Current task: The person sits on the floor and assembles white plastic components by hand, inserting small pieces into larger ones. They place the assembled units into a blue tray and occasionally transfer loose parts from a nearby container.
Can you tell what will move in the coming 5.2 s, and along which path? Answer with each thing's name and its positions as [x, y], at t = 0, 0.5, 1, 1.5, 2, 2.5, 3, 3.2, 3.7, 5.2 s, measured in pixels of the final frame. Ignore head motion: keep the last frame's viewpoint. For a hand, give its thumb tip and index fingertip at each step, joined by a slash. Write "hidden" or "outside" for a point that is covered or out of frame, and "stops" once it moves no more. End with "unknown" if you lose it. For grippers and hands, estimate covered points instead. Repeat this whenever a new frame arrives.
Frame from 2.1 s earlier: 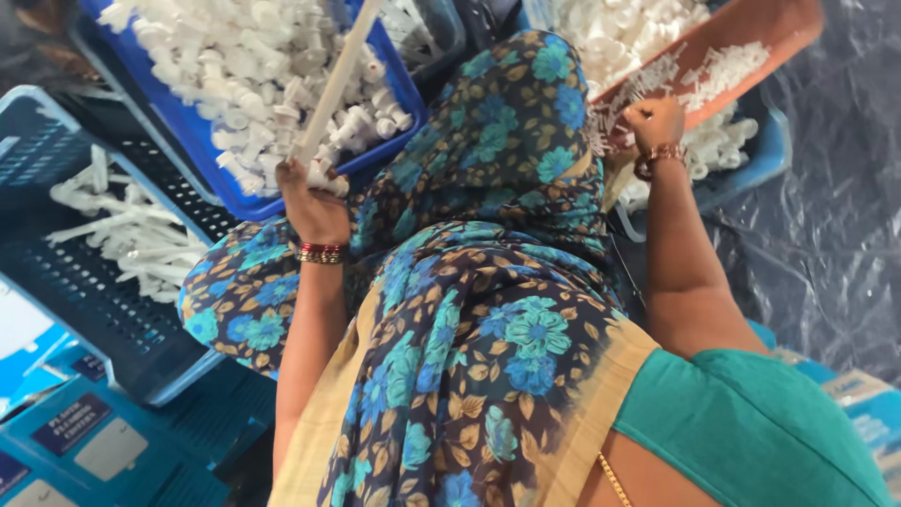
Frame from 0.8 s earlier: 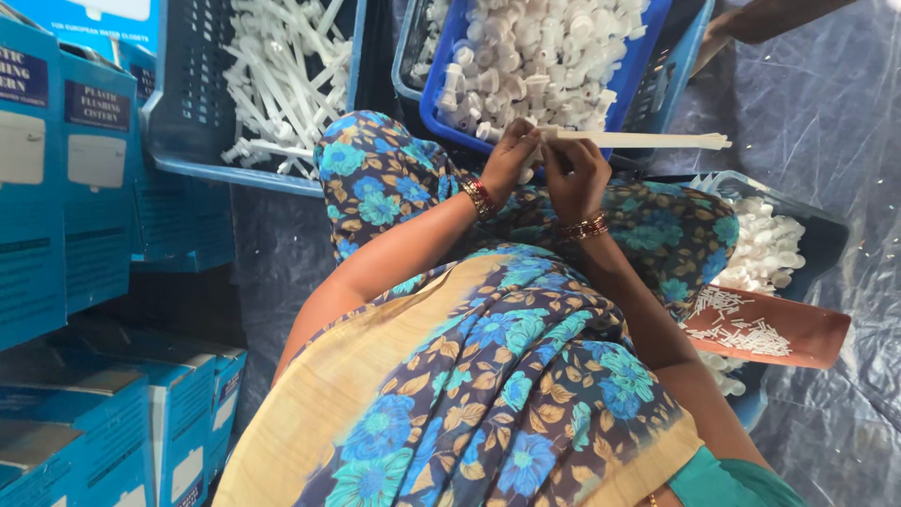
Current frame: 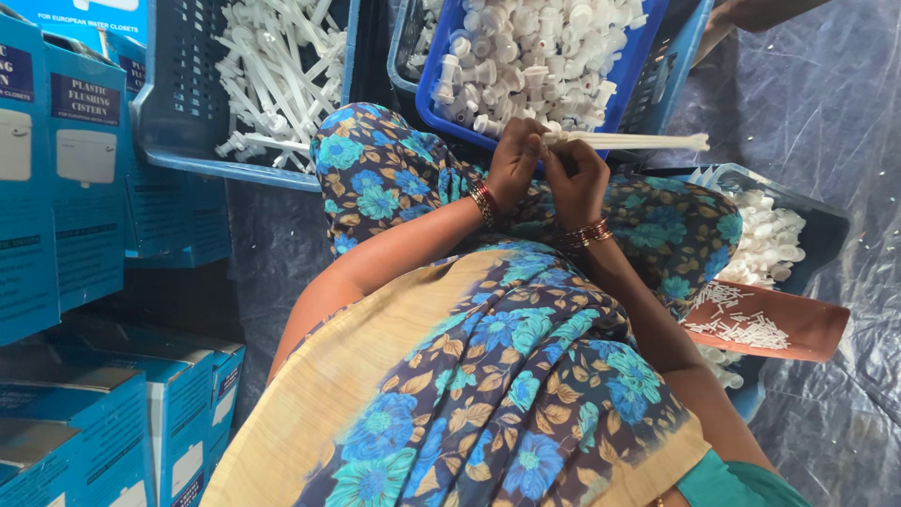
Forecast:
long white plastic lever arm: [624, 141] [670, 119] [705, 146] [698, 198] [702, 203] [361, 106] [386, 201] stops
long white plastic lever arm: hidden hidden hidden hidden hidden hidden hidden [688, 75] [645, 101] [805, 262]
long white plastic lever arm: hidden hidden hidden hidden hidden hidden hidden [677, 86] [636, 106] [726, 164]
small white plastic valve fitting: [545, 139] [597, 136] [634, 157] [666, 168] [673, 175] [469, 170] hidden hidden hidden hidden
small white plastic valve fitting: hidden hidden hidden hidden hidden hidden hidden hidden [590, 215] [637, 255]
left hand: [539, 137]/[545, 141] [593, 148]/[595, 134] [628, 155]/[629, 150] [662, 181]/[656, 174] [664, 192]/[654, 184] [531, 171]/[474, 170] [581, 231]/[555, 206] [585, 234]/[566, 215] [592, 224]/[577, 209] [640, 245]/[642, 229]
right hand: [548, 151]/[553, 155] [600, 155]/[599, 155] [638, 178]/[667, 157] [648, 203]/[669, 177] [665, 201]/[676, 185] [675, 206]/[687, 190] [594, 216]/[601, 192] [627, 172]/[632, 160] [666, 129]/[667, 121] [771, 263]/[803, 242]

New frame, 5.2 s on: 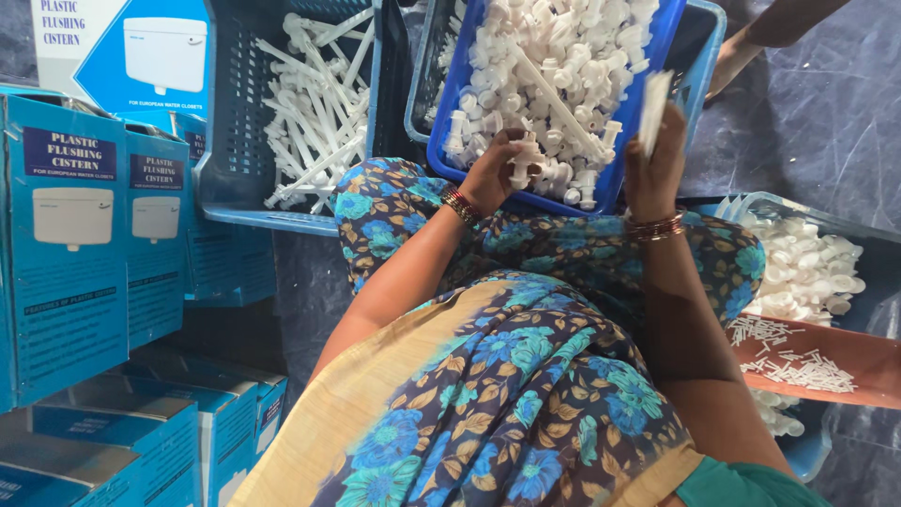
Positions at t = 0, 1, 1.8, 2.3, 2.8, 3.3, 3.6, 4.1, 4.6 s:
long white plastic lever arm: [652, 115] [613, 139] [623, 109] [639, 78] [641, 103] [575, 79] [573, 86] [588, 80] [629, 69]
small white plastic valve fitting: [524, 163] [540, 132] [549, 109] [555, 92] [521, 108] [490, 122] [485, 130] [501, 132] [526, 127]
left hand: [519, 148]/[528, 136] [556, 140]/[555, 117] [561, 114]/[558, 97] [562, 98]/[558, 80] [524, 116]/[531, 95] [483, 90]/[485, 94] [481, 97]/[482, 102] [493, 98]/[502, 100] [528, 91]/[536, 95]
right hand: [635, 135]/[663, 104] [567, 142]/[566, 119] [574, 115]/[573, 92] [577, 94]/[574, 75] [593, 125]/[604, 84] [711, 287]/[723, 288] [688, 278]/[690, 278] [779, 264]/[791, 256] [574, 113]/[574, 104]

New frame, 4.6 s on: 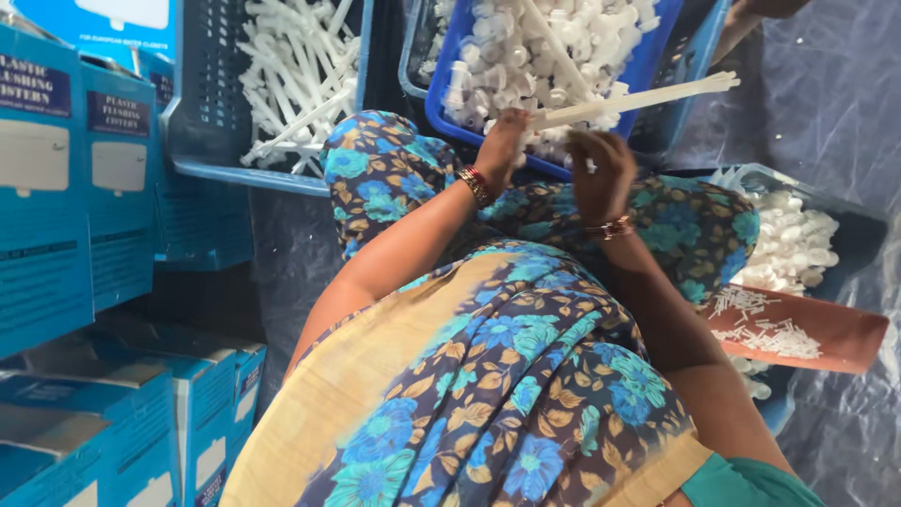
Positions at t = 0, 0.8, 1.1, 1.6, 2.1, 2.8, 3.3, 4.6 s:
long white plastic lever arm: [633, 100] [638, 122] [608, 132] [611, 119] [606, 163] [561, 220] [556, 212] [537, 225]
small white plastic valve fitting: [522, 146] [533, 140] hidden hidden hidden [495, 185] [495, 186] [464, 204]
left hand: [527, 110]/[534, 113] [529, 128]/[534, 138] [518, 141]/[531, 138] [519, 162]/[528, 144] [516, 150]/[519, 147] [484, 174]/[491, 174] [485, 176]/[487, 170] [459, 216]/[463, 190]
right hand: [575, 143]/[576, 135] [533, 154]/[543, 155] [535, 158]/[534, 160] [538, 165]/[534, 170] [515, 180]/[538, 149] [488, 203]/[505, 178] [483, 205]/[501, 172] [473, 219]/[476, 193]

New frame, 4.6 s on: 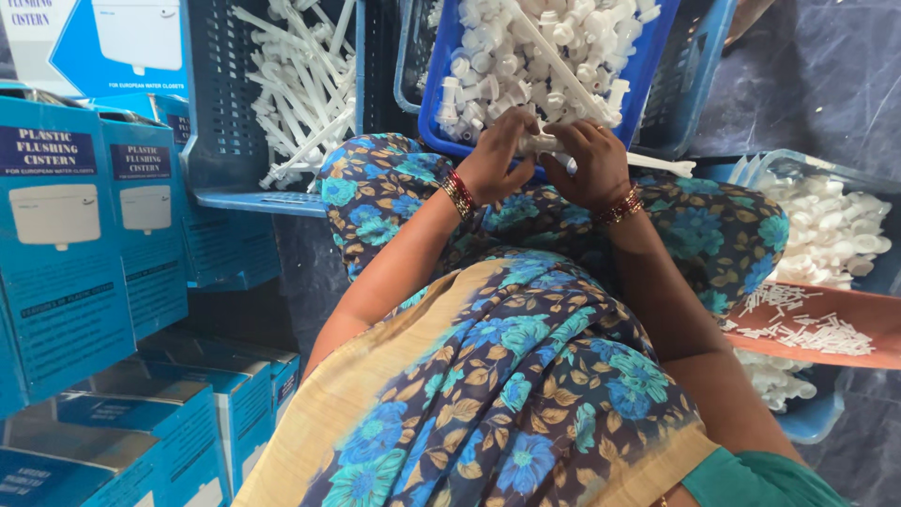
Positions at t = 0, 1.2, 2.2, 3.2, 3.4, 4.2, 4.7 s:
long white plastic lever arm: [617, 156] [594, 168] [568, 187] [579, 206] [580, 196] [579, 201] [584, 191]
small white plastic valve fitting: [535, 144] [512, 153] [486, 195] [498, 209] [494, 205] stops
left hand: [529, 158]/[534, 128] [507, 166]/[507, 142] [499, 219]/[482, 189] [515, 233]/[497, 209] [509, 225]/[494, 193] [495, 218]/[494, 195] [494, 216]/[493, 193]
right hand: [545, 158]/[547, 130] [518, 169]/[525, 144] [491, 210]/[498, 175] [503, 215]/[515, 198] [500, 207]/[511, 185] [510, 211]/[511, 196] [510, 207]/[512, 192]

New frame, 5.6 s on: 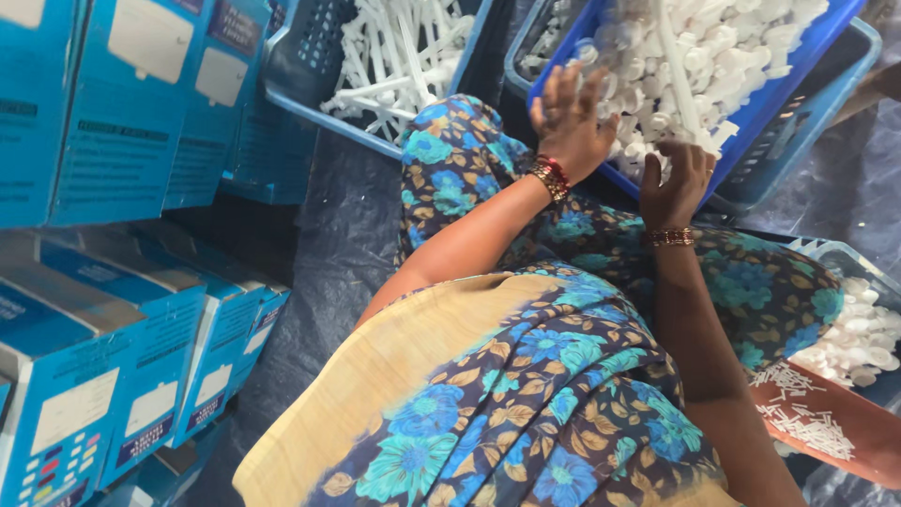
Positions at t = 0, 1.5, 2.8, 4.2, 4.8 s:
long white plastic lever arm: [679, 73] [679, 73] [649, 60] outside [808, 43]
small white plastic valve fitting: hidden hidden hidden outside [724, 13]
left hand: [615, 122]/[603, 72] [677, 297]/[666, 279] [628, 141]/[621, 133] outside [736, 30]/[735, 3]
right hand: [651, 157]/[661, 147] [664, 192]/[663, 192] [655, 115]/[669, 112] [759, 15]/outside [748, 29]/outside

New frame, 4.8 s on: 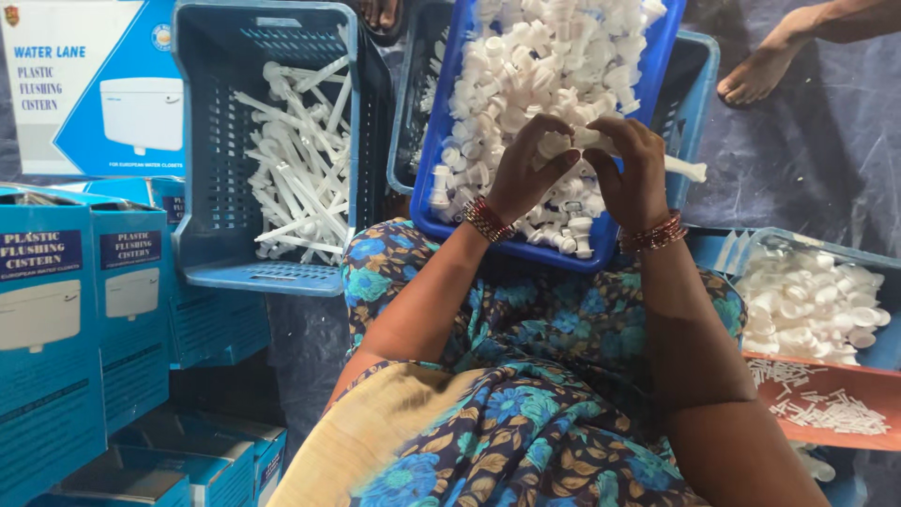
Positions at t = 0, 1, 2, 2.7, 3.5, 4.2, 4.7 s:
long white plastic lever arm: [641, 155] [620, 171] [640, 167] [638, 155] [669, 145] [527, 107] [543, 96]
small white plastic valve fitting: [560, 144] [550, 150] [558, 157] [559, 150] [563, 147] [476, 151] [485, 147]
left hand: [576, 155]/[566, 132] [567, 161]/[563, 135] [567, 166]/[560, 144] [570, 162]/[563, 140] [556, 148]/[555, 140] [465, 127]/[473, 120] [474, 112]/[482, 115]
right hand: [586, 152]/[595, 126] [571, 162]/[577, 134] [574, 164]/[576, 142] [577, 159]/[576, 136] [567, 154]/[575, 139] [758, 385]/[762, 384] [696, 349]/[706, 344]

